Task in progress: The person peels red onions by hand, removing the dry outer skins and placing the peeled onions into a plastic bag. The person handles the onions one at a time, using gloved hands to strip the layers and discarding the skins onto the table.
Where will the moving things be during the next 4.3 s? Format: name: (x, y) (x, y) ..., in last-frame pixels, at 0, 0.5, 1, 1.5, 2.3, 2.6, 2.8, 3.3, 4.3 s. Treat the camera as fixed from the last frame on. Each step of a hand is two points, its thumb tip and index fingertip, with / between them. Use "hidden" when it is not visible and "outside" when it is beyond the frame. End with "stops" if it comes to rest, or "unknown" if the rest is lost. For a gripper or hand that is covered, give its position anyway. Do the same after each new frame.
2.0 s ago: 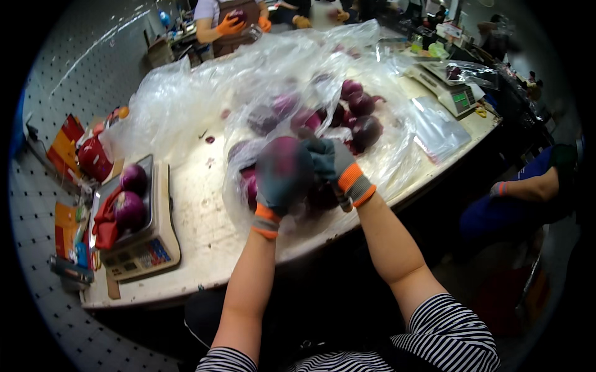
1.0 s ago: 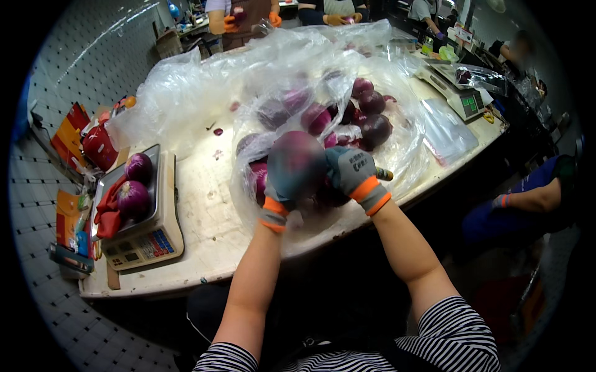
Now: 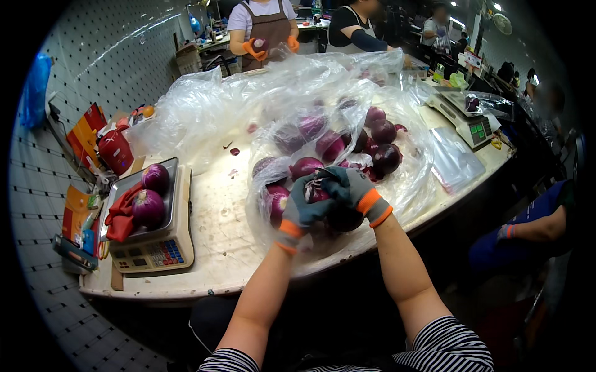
red onion: (318, 191) (327, 194) (327, 185) (326, 187) (313, 177) (315, 176) (311, 176) (316, 190) (318, 196)
small knife with patterned handle: (359, 183) (350, 170) (363, 200) (358, 198) (361, 200) (355, 202) (359, 195) hidden hidden
left hand: (331, 203)/(318, 176) (339, 210)/(323, 174) (344, 200)/(319, 168) (340, 205)/(320, 171) (321, 184)/(311, 162) (327, 188)/(310, 164) (317, 189)/(315, 168) (331, 208)/(309, 171) (334, 215)/(324, 180)
right hand: (325, 183)/(320, 175) (338, 161)/(341, 161) (338, 182)/(335, 181) (338, 184)/(339, 188) (338, 170)/(335, 162) (337, 178)/(329, 169) (337, 171)/(333, 171) (329, 191)/(323, 175) (330, 195)/(324, 181)

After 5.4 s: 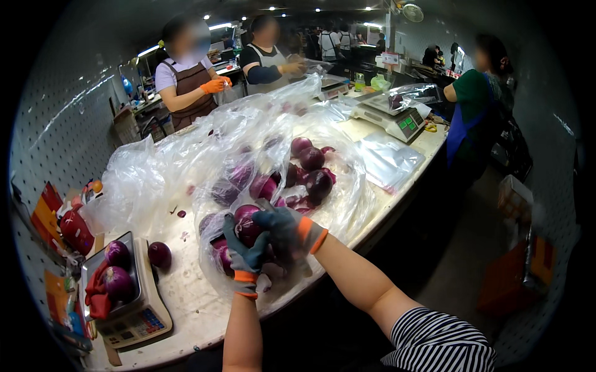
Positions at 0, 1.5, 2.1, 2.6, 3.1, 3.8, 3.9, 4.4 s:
red onion: (249, 229) (253, 238) (262, 235) (261, 237) (260, 238) (256, 238) (258, 233) hidden
left hand: (263, 238)/(229, 216) (243, 238)/(251, 223) (279, 243)/(258, 216) (275, 242)/(262, 218) (278, 249)/(265, 219) (256, 251)/(243, 218) (261, 246)/(251, 218) (267, 252)/(255, 222)
right hand: (257, 220)/(252, 221) (271, 206)/(272, 198) (276, 247)/(267, 236) (266, 244)/(257, 225) (268, 238)/(262, 229) (266, 236)/(255, 221) (267, 232)/(258, 216) (268, 251)/(251, 232)

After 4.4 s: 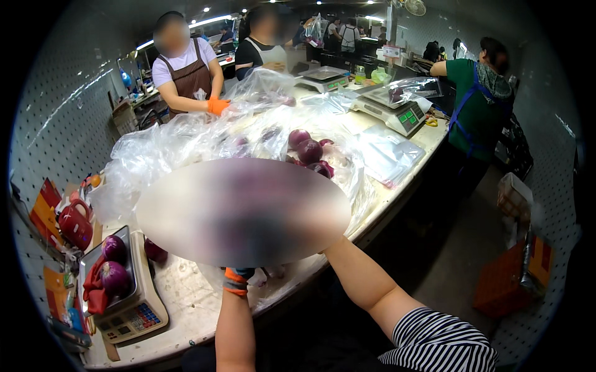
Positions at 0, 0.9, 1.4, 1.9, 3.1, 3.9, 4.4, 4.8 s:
red onion: hidden hidden (245, 225) (249, 224) (246, 226) (247, 239) (245, 223) (258, 225)
small knife with patterned handle: (297, 224) (301, 228) (293, 224) (285, 222) (289, 223) (310, 220) (303, 229) (296, 238)
left hand: (263, 245)/(252, 215) (236, 230)/(247, 212) (223, 227)/(240, 212) (246, 228)/(239, 210) (247, 235)/(248, 211) (246, 245)/(257, 214) (243, 235)/(240, 211) (271, 236)/(232, 208)
right hand: (264, 245)/(246, 225) (269, 207)/(266, 200) (271, 196)/(283, 173) (261, 227)/(265, 220) (271, 231)/(257, 202) (286, 220)/(287, 204) (282, 208)/(288, 205) (260, 242)/(249, 220)

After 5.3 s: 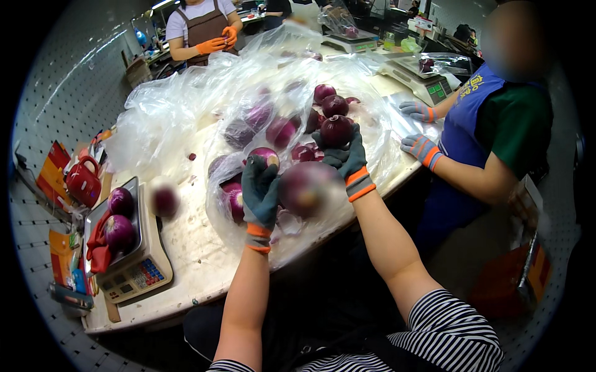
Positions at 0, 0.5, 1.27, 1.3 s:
red onion: (336, 131) (366, 143) hidden hidden
small knife with patterned handle: (326, 156) (344, 157) (344, 153) (349, 155)
left hand: (275, 182)/(253, 158) (284, 188)/(267, 162) (184, 192)/(160, 178) (184, 192)/(162, 178)
right hand: (353, 124)/(329, 126) (381, 146)/(360, 140) (355, 113)/(341, 106) (359, 113)/(344, 107)

